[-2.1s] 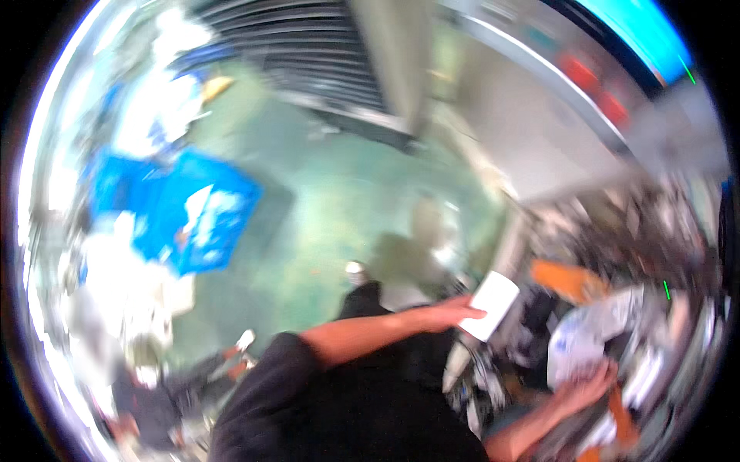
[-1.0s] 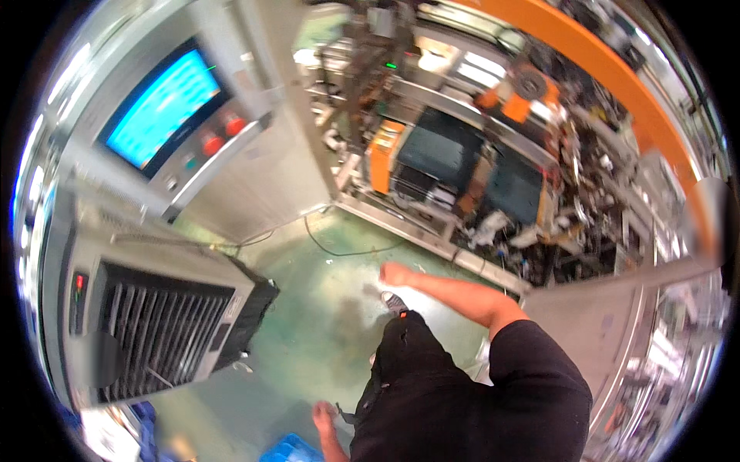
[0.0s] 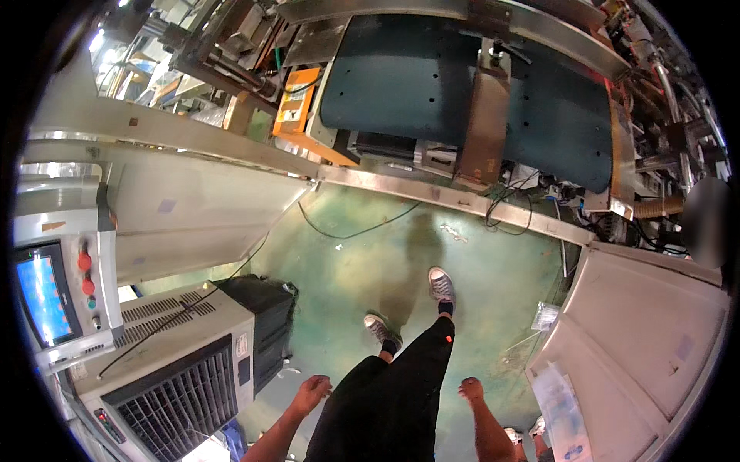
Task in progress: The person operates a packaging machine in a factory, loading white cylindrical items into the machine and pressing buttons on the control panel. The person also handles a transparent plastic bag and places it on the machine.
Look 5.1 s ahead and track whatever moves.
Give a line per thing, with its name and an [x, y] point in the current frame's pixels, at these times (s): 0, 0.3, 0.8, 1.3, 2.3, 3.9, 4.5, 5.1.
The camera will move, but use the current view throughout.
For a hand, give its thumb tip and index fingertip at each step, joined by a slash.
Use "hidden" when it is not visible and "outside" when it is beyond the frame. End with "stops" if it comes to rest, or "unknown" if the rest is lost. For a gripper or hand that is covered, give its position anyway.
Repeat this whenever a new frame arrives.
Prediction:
left hand: [327, 380]/[329, 379] [332, 390]/[333, 391] [312, 377]/[316, 376] [171, 358]/[164, 354] [59, 326]/[63, 352] [105, 286]/[120, 269] stops
right hand: [461, 381]/[460, 383] [453, 367]/[453, 366] [465, 338]/[465, 337] [312, 291]/[318, 276] [342, 326]/[334, 293] [432, 331]/[438, 321] stops

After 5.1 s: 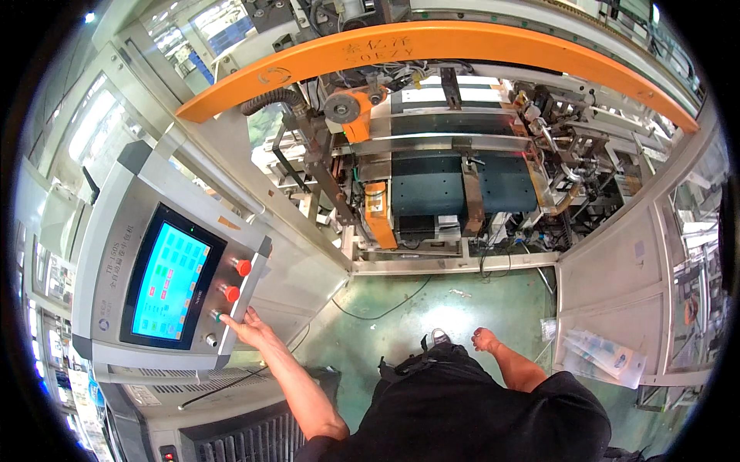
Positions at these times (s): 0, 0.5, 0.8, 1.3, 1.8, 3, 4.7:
left hand: [220, 321]/[225, 316] [218, 327]/[226, 313] [216, 322]/[223, 312] [361, 367]/[359, 375] [359, 348]/[356, 350] [389, 355]/[390, 352] [429, 427]/[452, 398]
right hand: [471, 341]/[470, 337] [468, 340]/[469, 343] [465, 337]/[468, 340] [465, 344]/[467, 347] [479, 341]/[480, 345] [624, 399]/[625, 405] unknown

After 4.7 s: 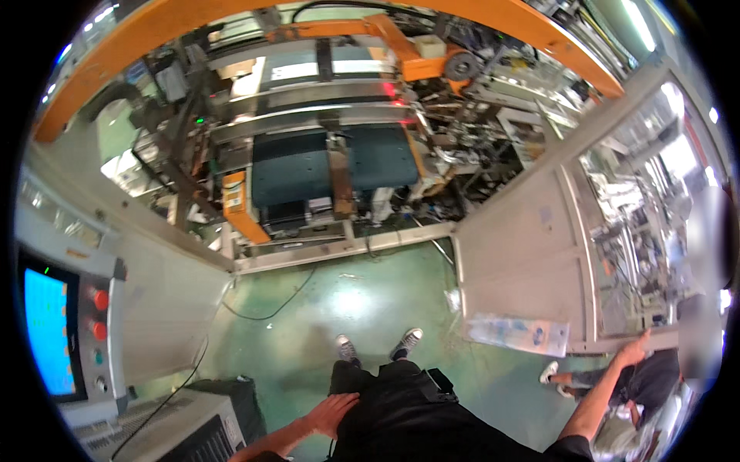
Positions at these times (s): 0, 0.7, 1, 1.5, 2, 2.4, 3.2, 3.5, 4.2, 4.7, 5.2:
left hand: [344, 433]/[357, 399] [346, 418]/[353, 393] [344, 418]/[349, 395] [346, 421]/[349, 397] [342, 421]/[345, 395] [339, 414]/[348, 394] [351, 419]/[358, 392] [345, 421]/[348, 392] [339, 426]/[351, 392] stops

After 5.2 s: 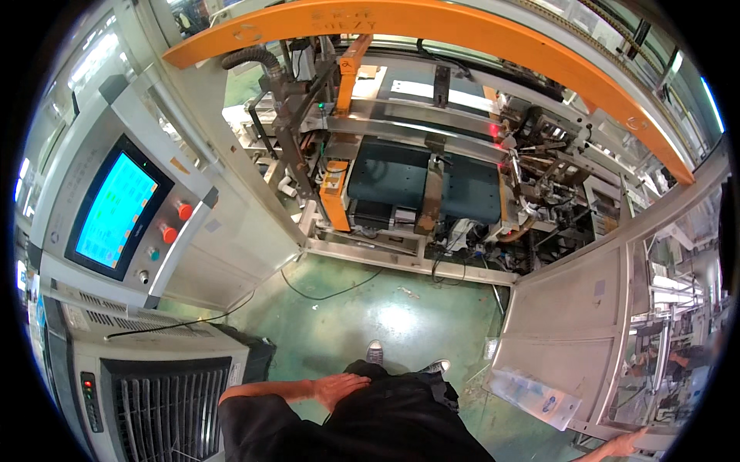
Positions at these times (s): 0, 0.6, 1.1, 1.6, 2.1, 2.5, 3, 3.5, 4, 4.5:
left hand: [338, 411]/[368, 383] [343, 406]/[367, 382] [347, 406]/[366, 383] [345, 404]/[363, 381] [347, 393]/[363, 373] [346, 393]/[362, 371] [346, 395]/[363, 375] [348, 400]/[365, 381] [343, 390]/[363, 381] [347, 402]/[366, 380]

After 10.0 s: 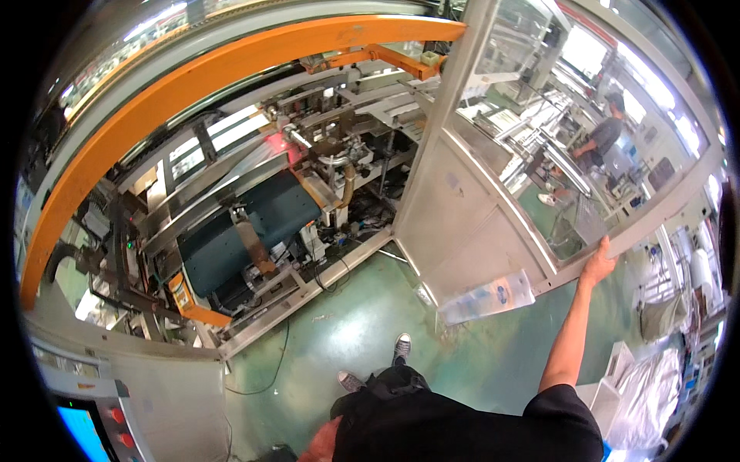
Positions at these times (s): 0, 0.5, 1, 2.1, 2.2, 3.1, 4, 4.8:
left hand: [339, 433]/[342, 415] [357, 424]/[351, 401] [402, 431]/[396, 400] [423, 425]/[409, 398] [426, 428]/[410, 406] [411, 350]/[405, 337] [409, 408]/[406, 395] [412, 401]/[407, 390]
right hand: [607, 238]/[610, 240] [592, 224]/[590, 226] [570, 255]/[573, 249] [560, 265]/[563, 260] [565, 266]/[562, 268] [553, 270]/[554, 271] [565, 273]/[557, 273] [564, 274]/[558, 277]

